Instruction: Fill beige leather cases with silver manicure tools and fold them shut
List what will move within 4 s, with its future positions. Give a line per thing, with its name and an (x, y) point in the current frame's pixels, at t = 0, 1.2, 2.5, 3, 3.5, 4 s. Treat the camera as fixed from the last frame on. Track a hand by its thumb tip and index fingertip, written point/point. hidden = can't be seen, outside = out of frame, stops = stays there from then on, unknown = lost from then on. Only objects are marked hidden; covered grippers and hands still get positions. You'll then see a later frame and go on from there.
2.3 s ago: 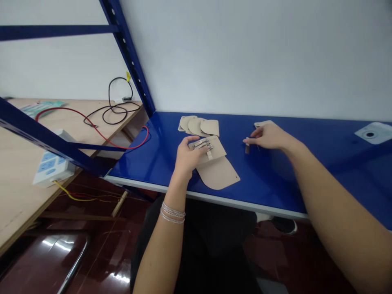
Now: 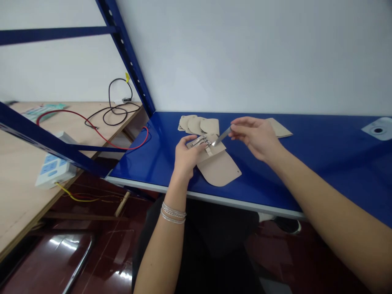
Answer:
flat silver nail file: (222, 137) (216, 144) (213, 146) hidden hidden hidden
thin silver manicure tool: hidden hidden hidden (250, 139) (235, 140) (217, 141)
right hand: (231, 127)/(234, 125) (218, 142)/(223, 140) (219, 141)/(220, 138) (253, 142)/(253, 142) (227, 136)/(224, 134) (220, 137)/(225, 136)

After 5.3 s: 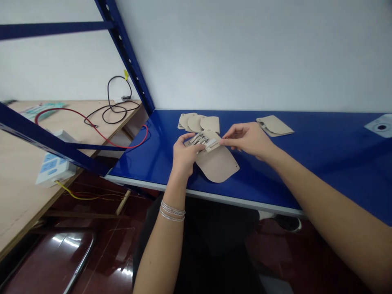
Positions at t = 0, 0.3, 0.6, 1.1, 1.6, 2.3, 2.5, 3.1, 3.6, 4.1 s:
beige leather case: (214, 157) (216, 160) (215, 158) (215, 158) (215, 159) (216, 160) (216, 160) (216, 152) (224, 145) (223, 146)
left hand: (206, 146)/(195, 135) (209, 147)/(198, 135) (208, 147)/(197, 135) (209, 146)/(197, 134) (208, 147)/(196, 135) (209, 149)/(197, 135) (209, 150)/(198, 136) (209, 141)/(194, 134) (218, 134)/(208, 138) (228, 140)/(217, 138)
right hand: (218, 144)/(224, 142) (216, 150)/(219, 148) (216, 149)/(219, 146) (217, 146)/(219, 148) (216, 145)/(219, 149) (215, 149)/(219, 152) (215, 149)/(220, 151) (222, 131)/(220, 137) (230, 128)/(222, 128) (237, 118)/(227, 129)

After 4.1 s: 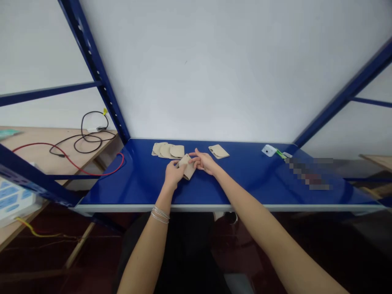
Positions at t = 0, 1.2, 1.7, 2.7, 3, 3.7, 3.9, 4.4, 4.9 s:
beige leather case: (187, 167) (186, 172) (187, 175) stops
left hand: (189, 163)/(182, 162) (183, 168)/(179, 169) (185, 164)/(183, 165) (183, 164)/(184, 165) (184, 163)/(184, 165) (179, 161)/(181, 164) stops
right hand: (194, 148)/(189, 156) (185, 162)/(185, 160) (183, 164)/(183, 163) (183, 164)/(184, 164) stops

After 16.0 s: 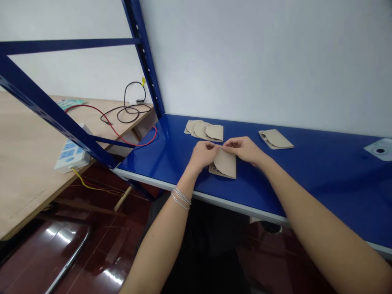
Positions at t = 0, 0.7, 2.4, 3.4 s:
right hand: (221, 148)/(223, 150) (221, 148)/(223, 150) outside outside

